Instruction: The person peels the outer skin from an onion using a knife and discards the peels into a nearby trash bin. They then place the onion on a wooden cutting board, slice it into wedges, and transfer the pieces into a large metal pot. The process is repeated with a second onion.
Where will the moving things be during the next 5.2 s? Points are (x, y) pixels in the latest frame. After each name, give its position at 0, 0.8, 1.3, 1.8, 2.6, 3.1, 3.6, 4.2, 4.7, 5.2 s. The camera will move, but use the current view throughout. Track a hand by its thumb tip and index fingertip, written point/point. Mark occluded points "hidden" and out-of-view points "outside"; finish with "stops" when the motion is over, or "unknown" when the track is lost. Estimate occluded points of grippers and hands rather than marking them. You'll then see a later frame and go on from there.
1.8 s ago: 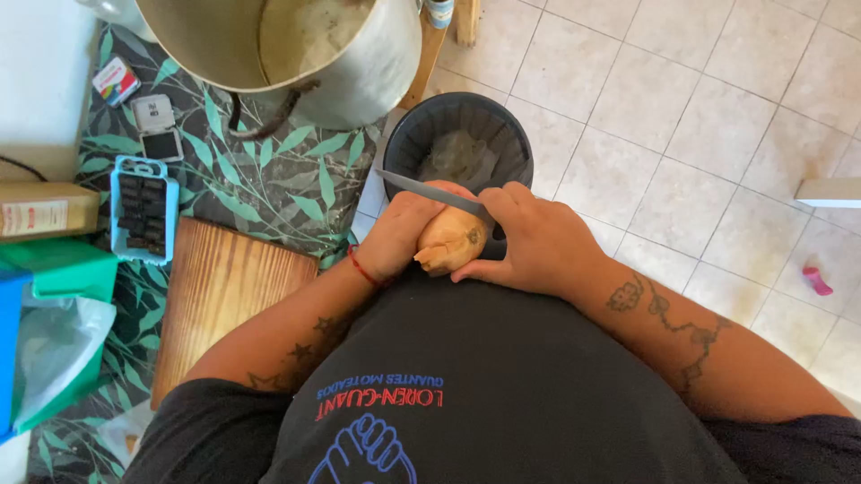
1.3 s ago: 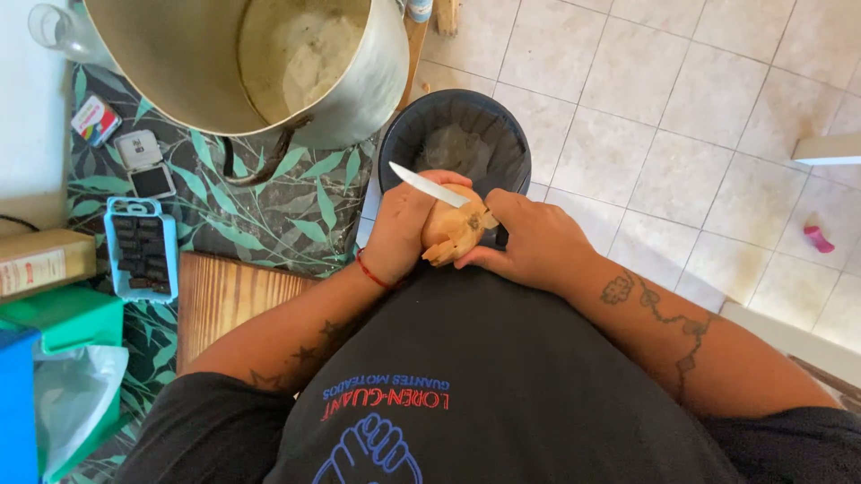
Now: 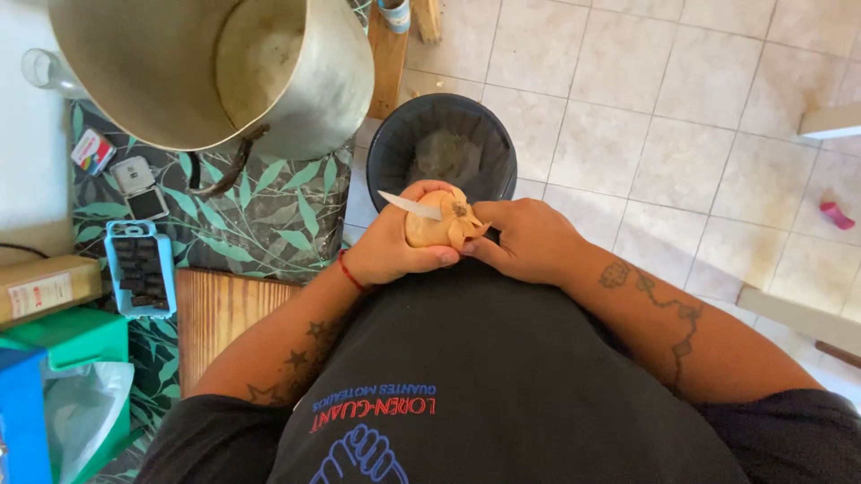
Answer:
yellow onion: (439, 222) (404, 201) (391, 194) (411, 208) (427, 215) (434, 221) (436, 224) (441, 204) (444, 170) (425, 160)
black-handled knife: (447, 218) (447, 164) (487, 171) (453, 187) (449, 201) (459, 194) (456, 185) (453, 185) (442, 155) (437, 131)
left hand: (462, 265)/(459, 192) (430, 222)/(398, 176) (414, 211)/(383, 169) (393, 199)/(423, 170) (386, 174)/(451, 193) (401, 184)/(449, 188) (411, 184)/(451, 217) (411, 164)/(452, 174) (421, 155)/(430, 138) (461, 193)/(409, 124)
right hand: (458, 242)/(487, 234) (475, 184)/(483, 219) (500, 188)/(510, 184) (439, 258)/(464, 203) (429, 263)/(473, 203) (436, 270)/(479, 204) (435, 278)/(477, 198) (441, 250)/(476, 208) (460, 195)/(472, 228) (460, 161)/(466, 198)

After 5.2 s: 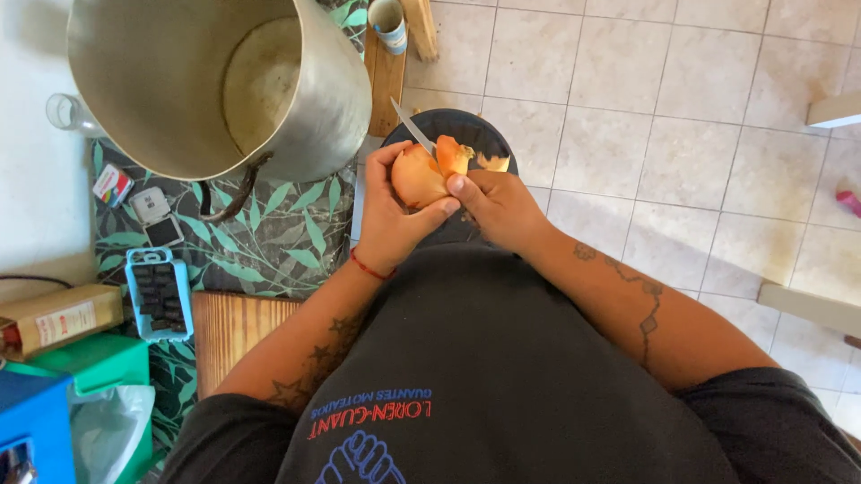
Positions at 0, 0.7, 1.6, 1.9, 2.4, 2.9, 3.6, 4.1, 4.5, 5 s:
yellow onion: (420, 176) (401, 182) (400, 201) (392, 197) (412, 194) (417, 192) (415, 200) (412, 202) (430, 194) (439, 178)
black-handled knife: (430, 148) (399, 196) (488, 176) (459, 157) (430, 190) (435, 188) (430, 189) (432, 190) (471, 168) (472, 148)
left hand: (456, 206)/(402, 144) (433, 205)/(397, 182) (427, 220)/(394, 178) (410, 211)/(385, 177) (447, 221)/(409, 160) (444, 220)/(403, 158) (445, 233)/(403, 171) (438, 232)/(397, 180) (441, 234)/(401, 178) (432, 205)/(418, 204)
right hand: (454, 175)/(463, 210) (418, 207)/(455, 219) (497, 192)/(507, 182) (473, 187)/(480, 182) (431, 207)/(459, 207) (439, 202)/(468, 207) (433, 198)/(466, 214) (431, 223)/(455, 215) (446, 218)/(442, 170) (424, 216)/(451, 144)

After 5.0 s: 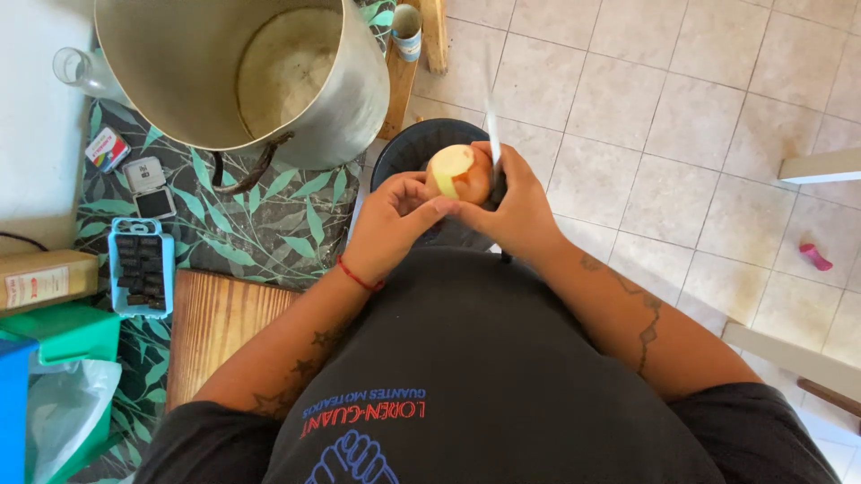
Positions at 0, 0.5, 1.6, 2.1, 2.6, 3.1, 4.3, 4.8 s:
yellow onion: (459, 176) (474, 190) (463, 184) (497, 178) (484, 178) (536, 165) (566, 205) (563, 204)
black-handled knife: (495, 151) (509, 161) (493, 159) (528, 149) (508, 155) (556, 146) (591, 189) (593, 186)
large piece of brown onion skin: hidden (435, 211) (442, 209) (442, 210) (438, 214) (410, 220) (442, 184) (442, 184)
left hand: (450, 200)/(435, 200) (426, 209)/(415, 217) (429, 206)/(443, 213) (393, 229)/(417, 224) (395, 218)/(423, 218) (386, 227)/(414, 227) (364, 204)/(353, 184) (454, 195)/(442, 182)
right hand: (442, 210)/(474, 145) (489, 201)/(480, 169) (484, 174)/(468, 177) (527, 171)/(489, 169) (511, 190)/(460, 169) (580, 155)/(506, 158) (595, 204)/(549, 202) (574, 211)/(566, 202)

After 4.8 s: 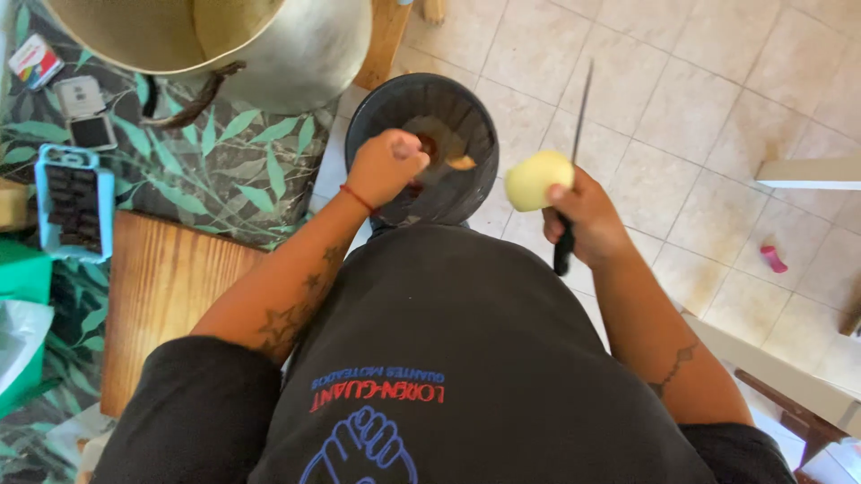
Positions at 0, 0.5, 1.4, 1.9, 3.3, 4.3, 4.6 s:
yellow onion: (540, 180) (455, 197) (242, 318) (334, 234) (385, 213) (159, 372) (176, 348)
black-handled knife: (573, 164) (537, 214) (313, 312) (410, 281) (501, 192) (402, 254) (416, 248)
left hand: (427, 158)/(416, 143) (474, 230)/(444, 161) (275, 329)/(208, 306) (343, 255)/(313, 210) (395, 242)/(368, 188) (197, 373)/(130, 362) (208, 358)/(149, 339)
right hand: (550, 189)/(543, 179) (490, 224)/(503, 161) (355, 332)/(317, 301) (435, 316)/(420, 274) (522, 225)/(510, 187) (421, 255)/(398, 269) (427, 263)/(416, 255)

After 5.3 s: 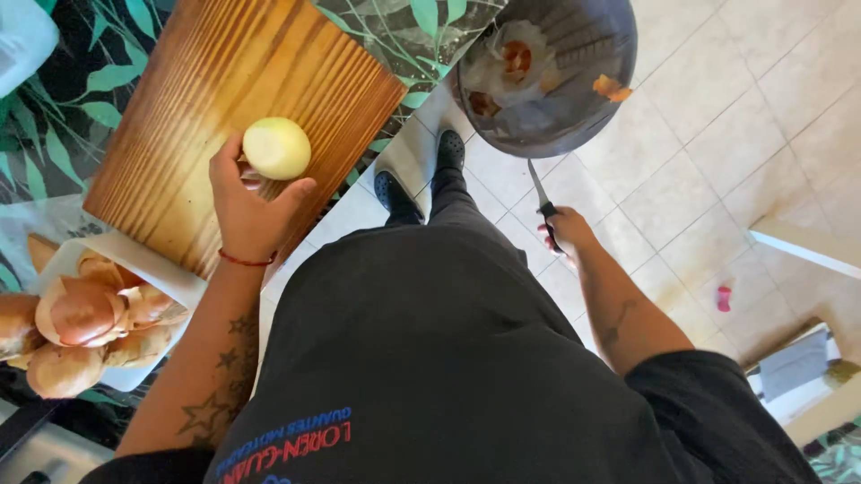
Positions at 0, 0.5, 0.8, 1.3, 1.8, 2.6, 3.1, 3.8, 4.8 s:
yellow onion: (276, 148) (267, 124) (266, 125) (272, 119) (273, 118) (247, 155) (282, 190) (291, 185) (295, 185)
black-handled knife: (543, 202) (452, 143) (295, 134) (308, 135) (328, 133) (413, 193) (403, 208) (334, 202) (335, 195)
left hand: (313, 182)/(239, 135) (304, 154)/(232, 104) (304, 152)/(233, 114) (304, 144)/(244, 110) (306, 145)/(246, 115) (275, 168)/(226, 136) (294, 217)/(269, 151) (296, 212)/(289, 167) (294, 210)/(291, 173)
right hand: (546, 221)/(545, 214) (451, 184)/(461, 142) (326, 175)/(333, 147) (340, 184)/(343, 157) (353, 171)/(365, 141) (440, 230)/(452, 207) (432, 237)/(435, 210) (361, 223)/(364, 203) (352, 215)/(357, 196)

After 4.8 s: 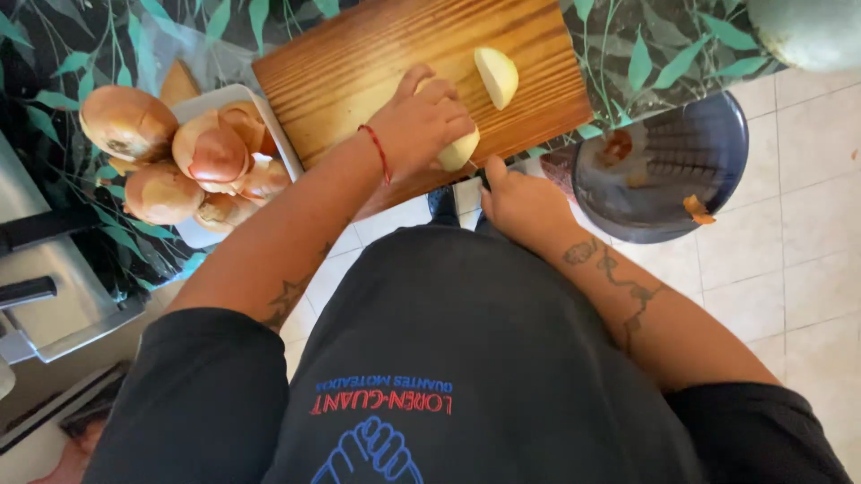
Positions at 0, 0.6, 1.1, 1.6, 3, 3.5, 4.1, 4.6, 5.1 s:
yellow onion: (456, 142) (455, 146) (456, 145) (453, 146) (471, 128) (467, 130) stops
black-handled knife: (479, 169) (482, 168) (486, 160) (490, 158) (537, 149) (498, 151) (490, 149) stops
left hand: (438, 163)/(463, 131) (431, 172)/(464, 133) (436, 135)/(483, 122) (433, 166)/(491, 119) (484, 160)/(467, 98) (480, 160)/(452, 110) (479, 156)/(446, 118) stops
right hand: (483, 194)/(498, 180) (488, 197)/(505, 183) (491, 189)/(506, 172) (494, 187)/(512, 171) (542, 199)/(558, 192) (509, 197)/(523, 178) (502, 197)/(517, 185) (496, 193)/(514, 190) (495, 194)/(511, 182)

